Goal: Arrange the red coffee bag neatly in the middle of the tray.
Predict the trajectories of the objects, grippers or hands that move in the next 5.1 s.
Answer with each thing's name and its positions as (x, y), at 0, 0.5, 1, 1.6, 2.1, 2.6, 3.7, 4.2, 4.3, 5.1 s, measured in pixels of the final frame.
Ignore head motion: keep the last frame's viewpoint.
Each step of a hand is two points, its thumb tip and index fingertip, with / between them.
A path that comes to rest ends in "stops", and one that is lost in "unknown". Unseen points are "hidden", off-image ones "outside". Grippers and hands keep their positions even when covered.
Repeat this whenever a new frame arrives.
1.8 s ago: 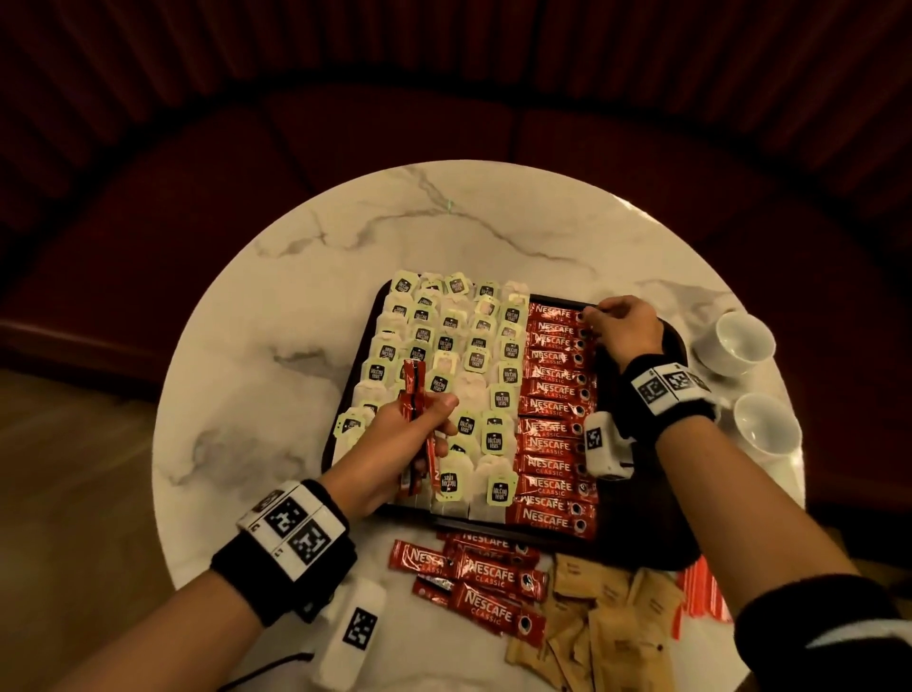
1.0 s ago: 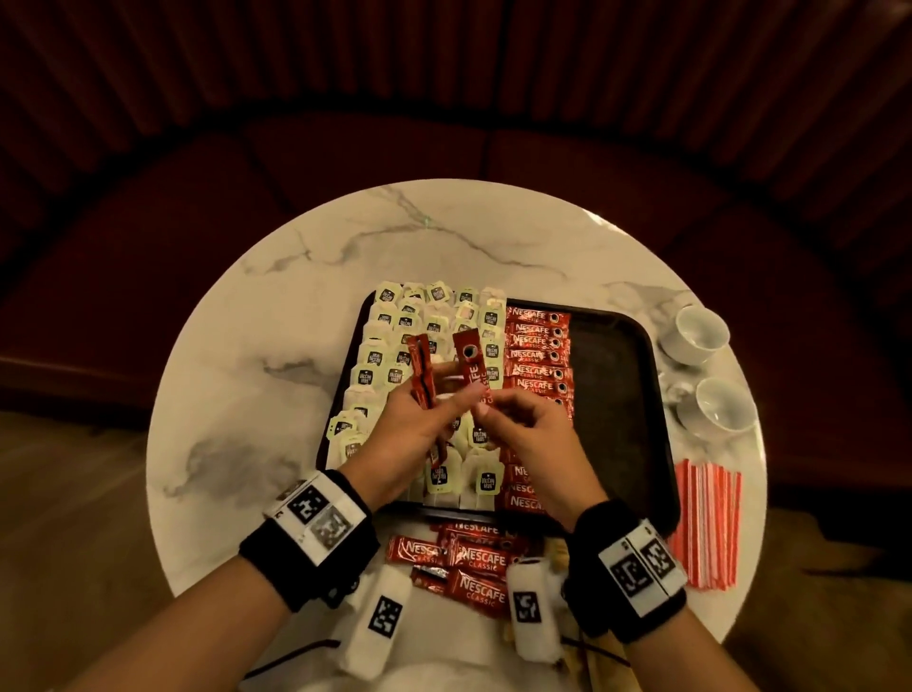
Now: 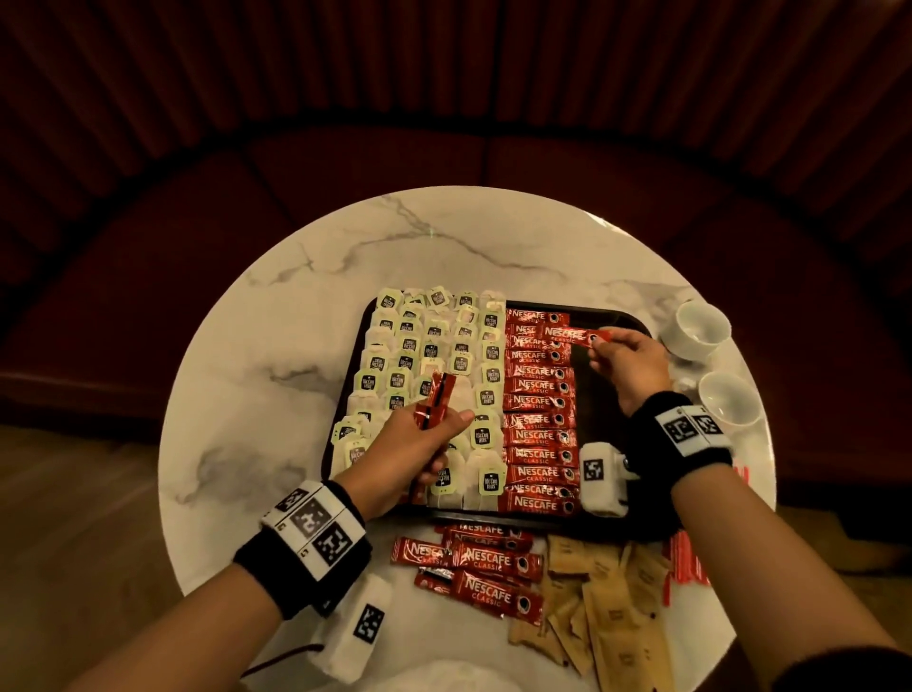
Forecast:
red Nescafe sachet: (571, 335) (535, 338) (534, 339) (534, 339) hidden hidden hidden hidden hidden hidden
red Nescafe sachet: (442, 399) (432, 406) (444, 399) (476, 390) (526, 363) (539, 346) (537, 351) (537, 351) (537, 351) hidden
red Nescafe sachet: (423, 418) (415, 426) (423, 458) (407, 411) (405, 425) (421, 484) (467, 390) (473, 392) (469, 392) (546, 352)
left hand: (469, 410)/(456, 427) (462, 419)/(446, 436) (459, 396)/(478, 410) (460, 397)/(466, 381) (437, 380)/(446, 393) (443, 393)/(471, 434) (463, 374)/(456, 355) (478, 399)/(474, 373) (473, 397)/(462, 358) (461, 507)/(464, 503)
right hand: (598, 341)/(599, 330) (555, 331)/(565, 339) (549, 313)/(547, 314) (529, 403)/(521, 382) (564, 375)/(556, 361) (562, 344)/(562, 345) (501, 402)/(498, 393) (533, 363)/(520, 361) (516, 391)/(509, 384) (577, 352)/(574, 347)

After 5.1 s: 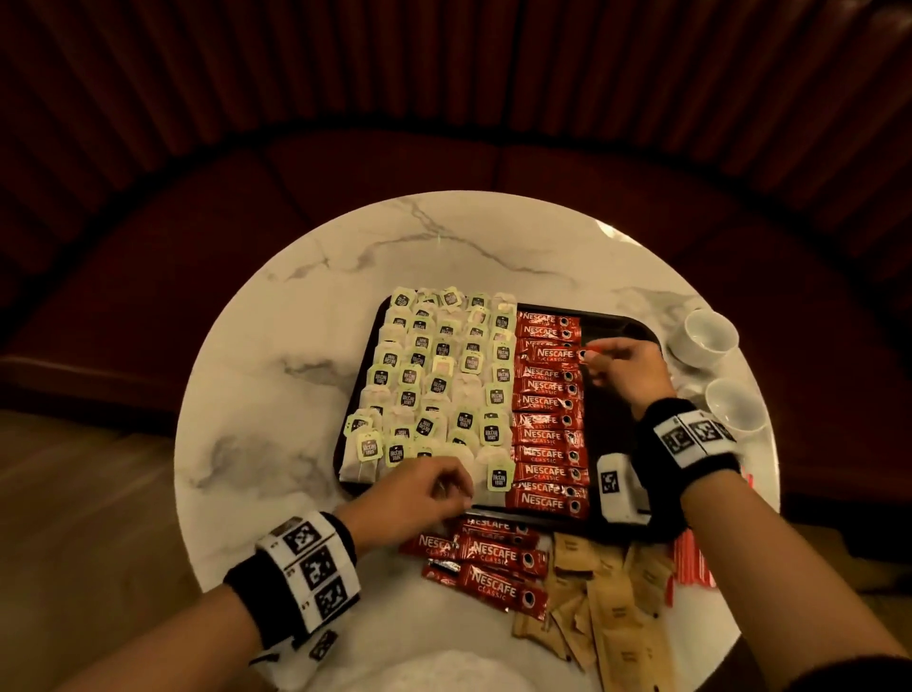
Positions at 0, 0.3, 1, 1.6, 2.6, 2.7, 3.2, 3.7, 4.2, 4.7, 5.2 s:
red Nescafe sachet: (556, 354) (548, 365) (548, 372) hidden hidden hidden hidden hidden hidden hidden hidden
bunch of red Nescafe sachets: (487, 561) (487, 561) (488, 571) (458, 585) (444, 609) (446, 610) (471, 602) (445, 608) (438, 600) (432, 577) (460, 518)
left hand: (470, 500)/(474, 497) (468, 523)/(473, 514) (446, 582)/(480, 542) (405, 578)/(414, 548) (405, 573)/(408, 555) (431, 616)/(435, 547) (466, 586)/(477, 515) (420, 626)/(436, 556) (389, 597)/(400, 581) (391, 578)/(384, 544) (450, 475)/(467, 464)
right hand: (586, 354)/(584, 350) (567, 360)/(577, 359) (515, 552)/(497, 532) (485, 549)/(473, 514) (481, 660)/(465, 619) (481, 646)/(466, 613) (540, 599)/(524, 579) (448, 643)/(468, 537) (458, 602)/(451, 560) (470, 585)/(480, 552) (485, 495)/(474, 496)

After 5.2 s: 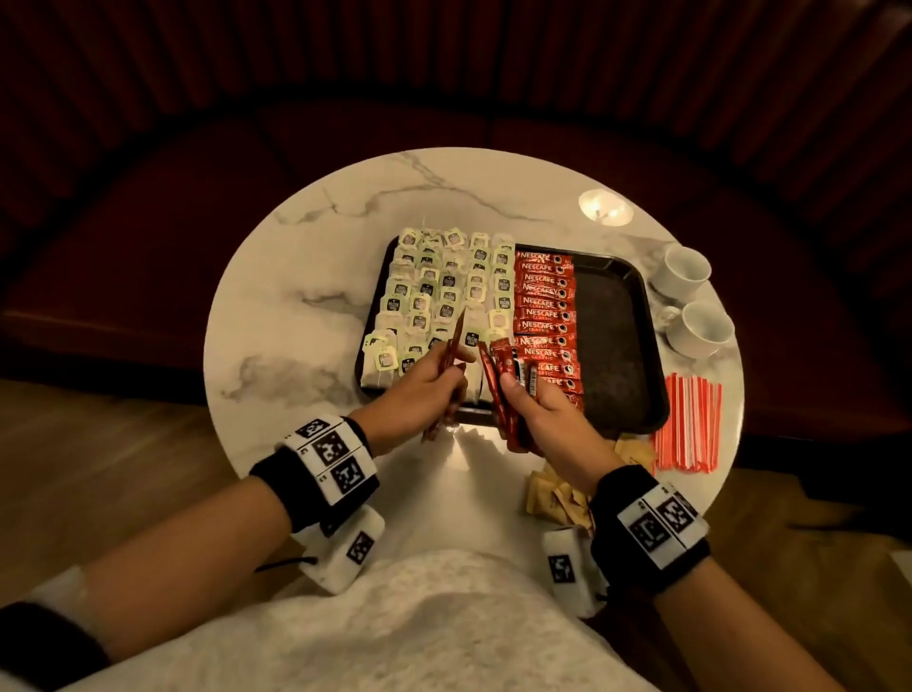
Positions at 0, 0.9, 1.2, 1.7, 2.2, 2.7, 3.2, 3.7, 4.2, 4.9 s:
bunch of red Nescafe sachets: (482, 382) (463, 340) (469, 332) (455, 336) (449, 339) (459, 326) (469, 301) (467, 296) (468, 299) (469, 343)
red Nescafe sachet: hidden (523, 346) (522, 324) (566, 296) (545, 300) (549, 285) (549, 285) (549, 285) (549, 285) hidden
red Nescafe sachet: hidden hidden hidden hidden hidden hidden (510, 322) (525, 304) (536, 300) (545, 314)
left hand: (467, 365)/(481, 357) (488, 309)/(486, 317) (502, 318)/(497, 324) (484, 313)/(482, 323) (475, 317)/(473, 325) (478, 295)/(476, 308) (499, 280)/(491, 285) (509, 286)/(496, 289) (506, 290)/(499, 294) (502, 344)/(495, 340)
right hand: (500, 370)/(490, 373) (505, 356)/(507, 322) (519, 337)/(521, 296) (597, 309)/(589, 297) (562, 302)/(567, 296) (538, 296)/(537, 300) (499, 339)/(494, 321) (553, 298)/(526, 312) (562, 304)/(551, 300) (569, 311)/(572, 314)

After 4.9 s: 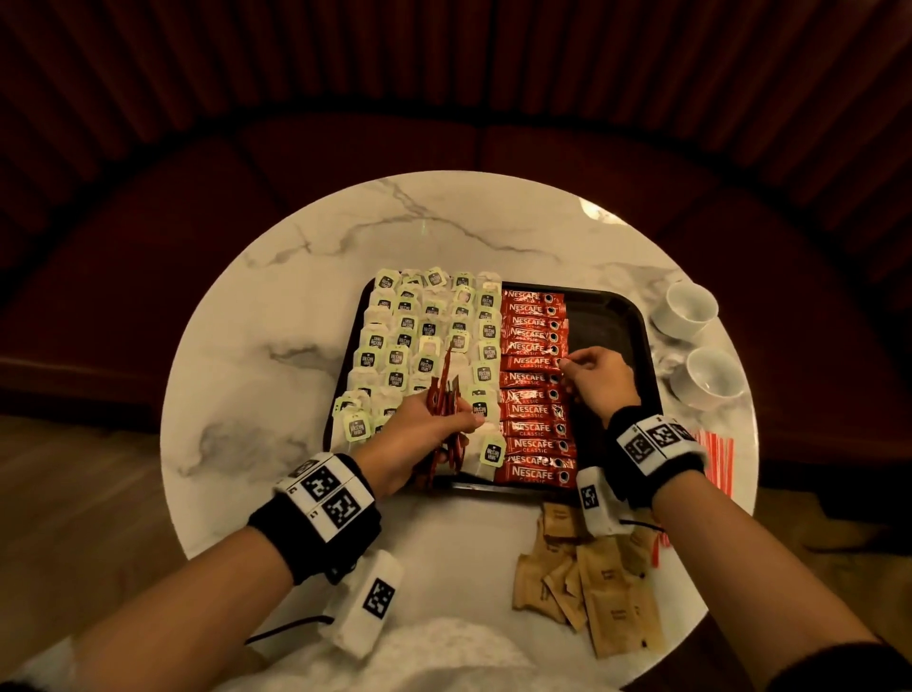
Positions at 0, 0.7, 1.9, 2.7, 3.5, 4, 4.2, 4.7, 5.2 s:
bunch of red Nescafe sachets: (446, 414) (453, 396) (438, 407) (446, 395) (444, 383) (450, 390) (458, 401) (464, 402) (449, 412)
red Nescafe sachet: hidden (478, 384) (536, 379) stops
red Nescafe sachet: hidden hidden hidden (488, 392) (515, 404) (500, 434) (534, 406) (538, 400) (535, 396)
left hand: (482, 415)/(475, 409) (484, 377)/(498, 375) (468, 403)/(477, 392) (481, 381)/(481, 373) (481, 373)/(475, 374) (484, 376)/(479, 386) (500, 397)/(494, 401) (496, 407)/(492, 409) (481, 414)/(479, 417)
right hand: (561, 358)/(565, 361) (493, 414)/(492, 419) (572, 364)/(573, 370) (531, 399)/(515, 376) (542, 413)/(523, 398) (511, 458)/(503, 439) (518, 423)/(510, 415) (577, 399)/(570, 387) (565, 391)/(570, 402)

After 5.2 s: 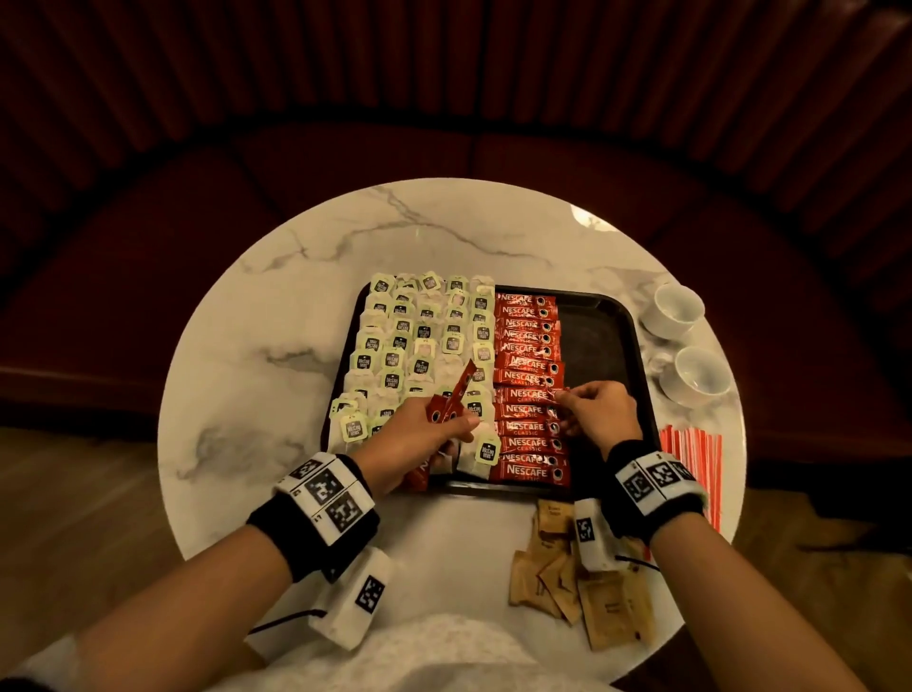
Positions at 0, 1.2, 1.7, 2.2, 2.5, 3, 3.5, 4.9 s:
bunch of red Nescafe sachets: (445, 411) (464, 416) (466, 397) (447, 408) (448, 408) (448, 411) (454, 444) (470, 448)
red Nescafe sachet: hidden (490, 417) (514, 404) (548, 415) (531, 424) (530, 414) hidden hidden
red Nescafe sachet: hidden (489, 381) (491, 372) (465, 381) (466, 381) (465, 384) (522, 415) hidden
left hand: (476, 412)/(474, 416) (504, 393)/(501, 416) (489, 384)/(491, 410) (466, 399)/(480, 408) (467, 402)/(478, 410) (467, 402)/(478, 413) (506, 421)/(503, 443) (482, 377)/(513, 393)
right hand: (557, 390)/(563, 401) (519, 388)/(508, 389) (555, 391)/(547, 377) (585, 417)/(578, 411) (559, 418)/(556, 414) (571, 414)/(573, 410) (544, 404)/(536, 397) (500, 449)/(494, 434)

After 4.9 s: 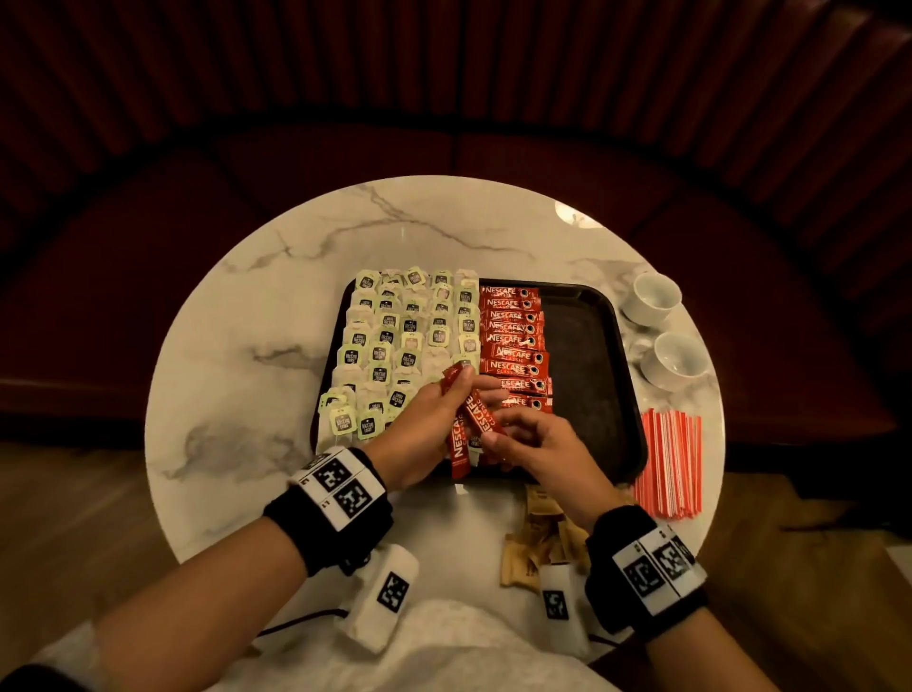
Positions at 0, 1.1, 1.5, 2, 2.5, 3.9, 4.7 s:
red Nescafe sachet: (476, 407) (512, 443) (516, 431) hidden hidden hidden hidden
red Nescafe sachet: hidden hidden hidden (469, 435) (529, 394) hidden (522, 443)
left hand: (467, 365)/(498, 380) (493, 434)/(496, 436) (459, 419)/(463, 431) (449, 355)/(500, 375) (506, 391)/(510, 375) unknown
right hand: (487, 434)/(481, 420) (545, 434)/(540, 429) (545, 425)/(549, 424) (517, 404)/(502, 412) (504, 419)/(492, 401) unknown

